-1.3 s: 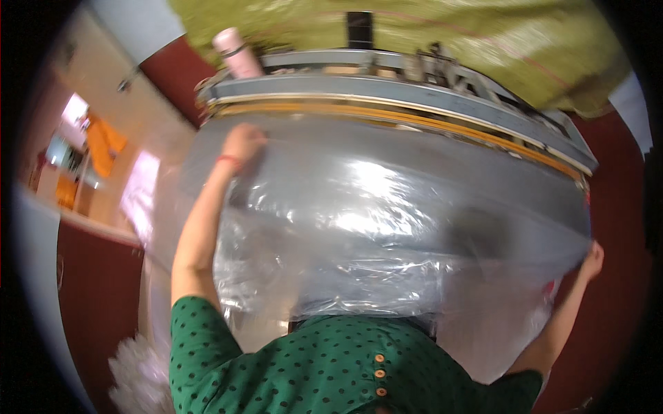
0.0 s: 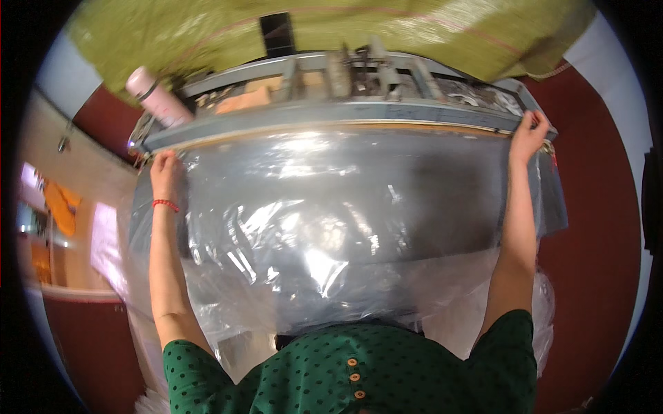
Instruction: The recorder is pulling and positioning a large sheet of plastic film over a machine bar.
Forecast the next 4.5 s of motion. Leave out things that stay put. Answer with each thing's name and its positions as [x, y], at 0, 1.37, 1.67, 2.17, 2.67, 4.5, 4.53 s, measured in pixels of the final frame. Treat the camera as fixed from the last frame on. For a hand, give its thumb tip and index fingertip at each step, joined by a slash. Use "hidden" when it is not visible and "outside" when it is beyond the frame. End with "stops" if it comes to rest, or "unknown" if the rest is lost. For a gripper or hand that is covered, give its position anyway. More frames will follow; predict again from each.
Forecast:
large clear plastic film sheet: [347, 233] [356, 259] [396, 251] [429, 255] [407, 263] [398, 269] [395, 268]
left hand: [174, 155]/[175, 153] [165, 190]/[159, 182] [152, 178]/[144, 171] [492, 227]/[487, 226] [503, 263]/[507, 257] [424, 309]/[435, 268] [417, 304]/[433, 271]
right hand: [528, 116]/[534, 114] [564, 196]/[565, 198] [558, 191]/[560, 197] [556, 189]/[556, 192] stops

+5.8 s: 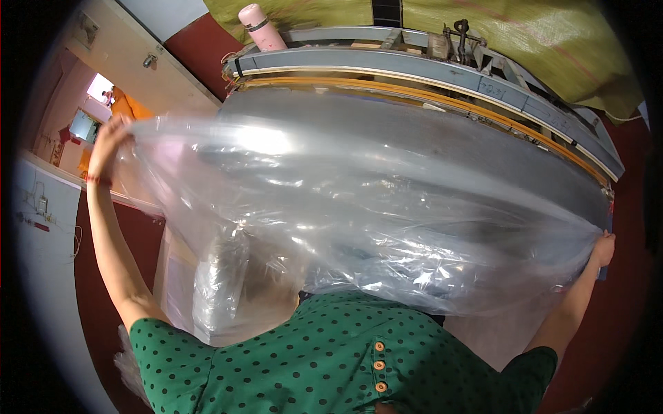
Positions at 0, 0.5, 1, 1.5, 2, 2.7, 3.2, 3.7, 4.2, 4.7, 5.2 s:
large clear plastic film sheet: [347, 217] [373, 209] [376, 223] [386, 237] [432, 204] [421, 189] [355, 177] [391, 222] [377, 220] [417, 201] [418, 194]
left hand: [128, 131]/[131, 129] [209, 173]/[211, 161] [296, 165]/[292, 141] [307, 135]/[303, 131] [259, 90]/[262, 95] [259, 84]/[262, 84] [218, 103]/[214, 102] [311, 184]/[308, 153] [287, 135]/[286, 127] [290, 79]/[292, 84] [271, 83]/[277, 86]
right hand: [607, 230]/[609, 236] [609, 236]/[610, 243] [616, 242]/[615, 248] [625, 297]/[623, 297] [605, 190]/[602, 195] [609, 192]/[609, 193] [429, 122]/[438, 122] [586, 226]/[587, 231] [603, 237]/[601, 237] [586, 170]/[585, 174] [589, 171]/[590, 173]

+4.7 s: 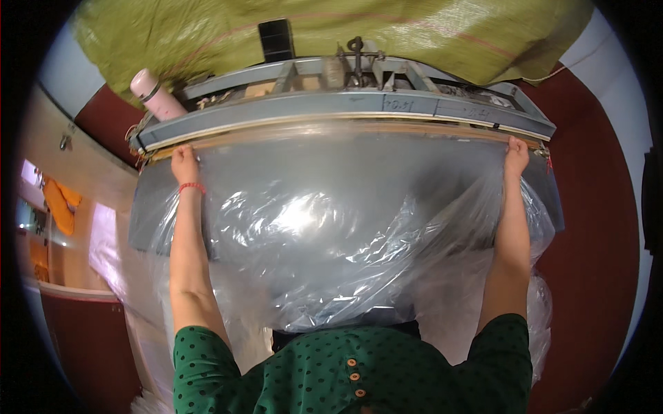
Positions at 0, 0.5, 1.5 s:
large clear plastic film sheet: [347, 233] [346, 229] [326, 295]
left hand: [188, 144]/[191, 148] [171, 153]/[177, 153] [307, 220]/[300, 216]
right hand: [511, 137]/[510, 141] [514, 138]/[516, 139] [335, 219]/[331, 197]

